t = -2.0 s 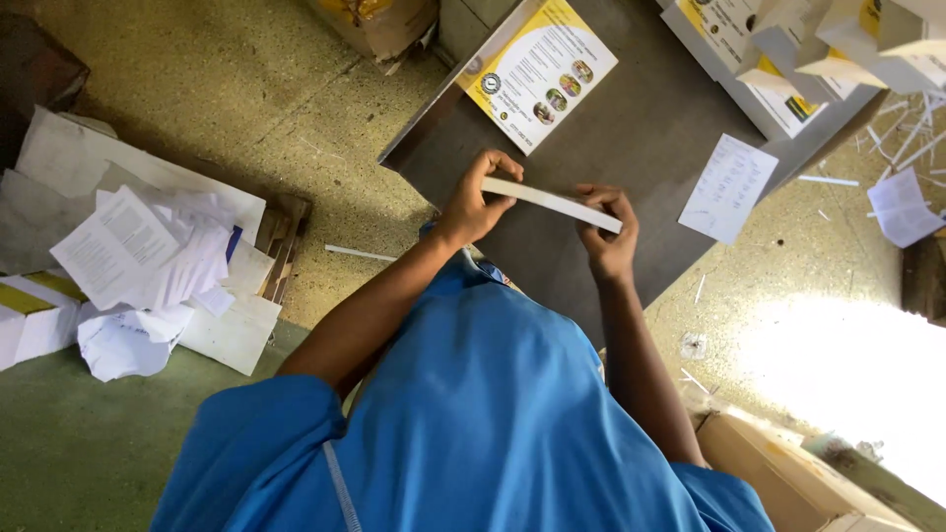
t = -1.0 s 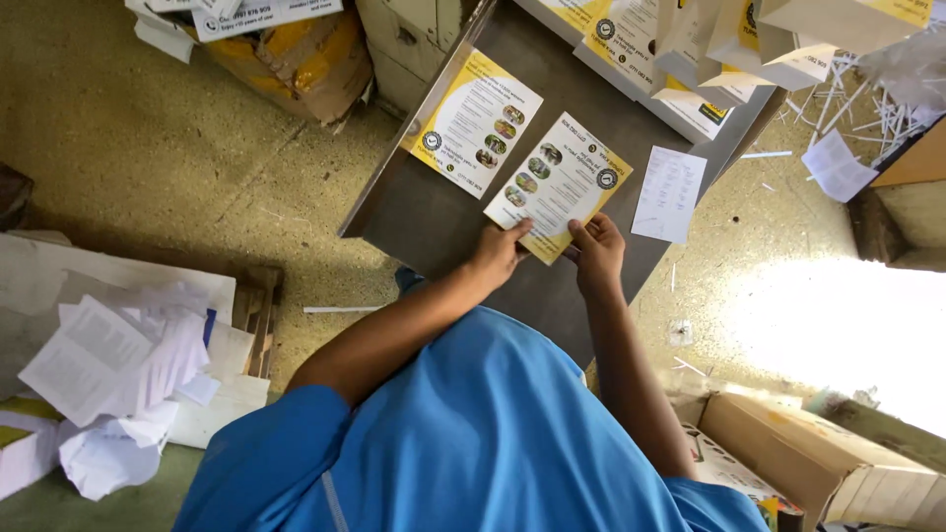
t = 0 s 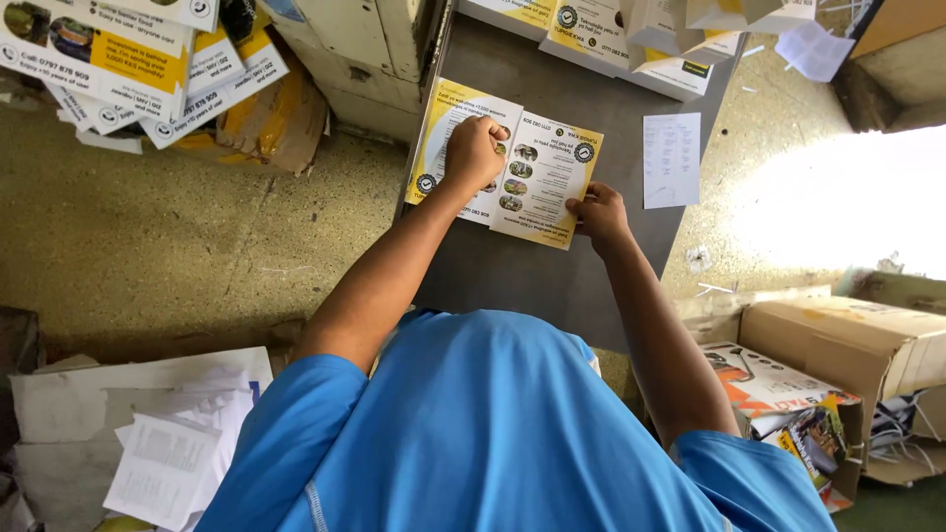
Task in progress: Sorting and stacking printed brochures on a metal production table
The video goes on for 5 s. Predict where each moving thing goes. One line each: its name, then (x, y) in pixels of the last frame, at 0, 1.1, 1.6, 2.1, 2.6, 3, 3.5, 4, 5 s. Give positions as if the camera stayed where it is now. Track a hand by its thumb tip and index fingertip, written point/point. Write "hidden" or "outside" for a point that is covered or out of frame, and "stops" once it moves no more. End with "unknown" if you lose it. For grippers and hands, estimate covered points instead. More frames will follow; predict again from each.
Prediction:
left hand: (497, 156)/(502, 144) (504, 164)/(499, 137) (497, 139)/(497, 139) (496, 144)/(496, 136) (498, 160)/(501, 154) (502, 165)/(508, 156) (503, 153)/(516, 147) (493, 149)/(493, 140) (504, 165)/(540, 156)
right hand: (563, 200)/(571, 190) (581, 195)/(595, 182) (500, 165)/(534, 165) (515, 166)/(530, 166) (542, 174)/(550, 177) (542, 175)/(550, 181) (532, 174)/(540, 185) stops

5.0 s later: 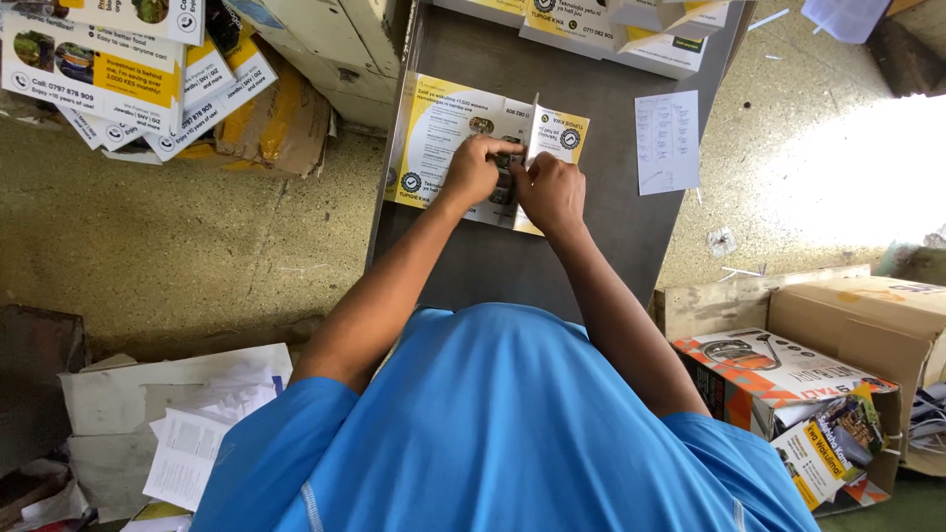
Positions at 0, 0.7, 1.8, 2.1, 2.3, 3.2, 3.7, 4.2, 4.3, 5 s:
stack of yellow and white brochures: (523, 167) (517, 165) (526, 174) (524, 171) (523, 169) (543, 281) (540, 274) (535, 298) (530, 294) (669, 439)
thin batch of yellow and white brochures: (547, 167) (550, 167) (551, 172) (551, 170) (549, 170) (545, 171) (547, 172) (548, 175) (548, 171) (552, 144)
left hand: (487, 162)/(523, 150) (485, 147)/(483, 140) (487, 139)/(483, 139) (478, 150)/(482, 142) (484, 150)/(480, 140) (510, 145)/(504, 164) (500, 163)/(496, 167) (477, 157)/(470, 165) (485, 158)/(476, 163) (511, 168)/(499, 148)
right hand: (515, 167)/(534, 183) (528, 170)/(537, 181) (531, 169)/(541, 181) (529, 168)/(541, 182) (529, 167)/(540, 183) (520, 170)/(538, 189) (521, 173)/(539, 189) (526, 173)/(540, 189) (524, 171)/(540, 188) (580, 202)/(587, 198)

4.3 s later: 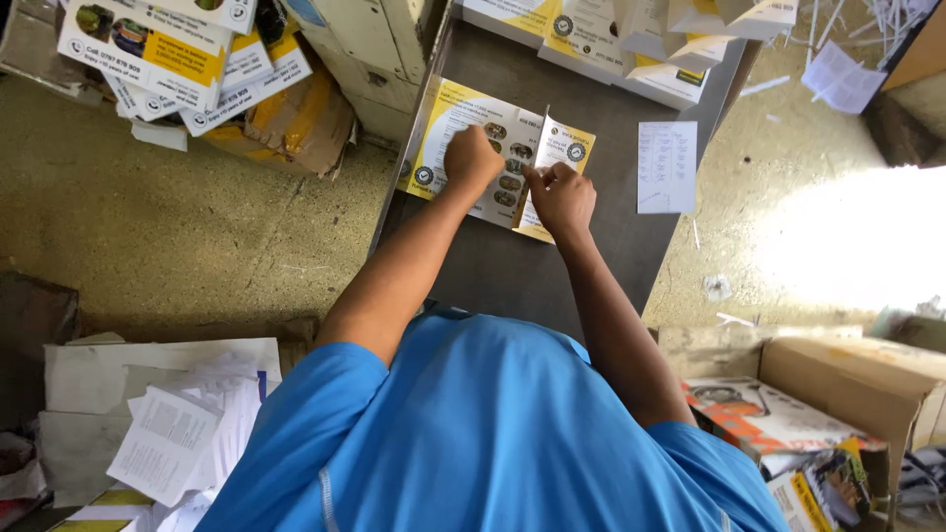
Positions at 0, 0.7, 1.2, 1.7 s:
stack of yellow and white brochures: (526, 176) (634, 242) stops
thin batch of yellow and white brochures: (553, 177) (559, 150) outside outside
left hand: (496, 159)/(486, 162) (518, 165)/(509, 148) (547, 210)/(554, 203) (467, 319)/(473, 308)
right hand: (530, 172)/(544, 191) (581, 202)/(587, 201) outside (567, 128)/(565, 78)

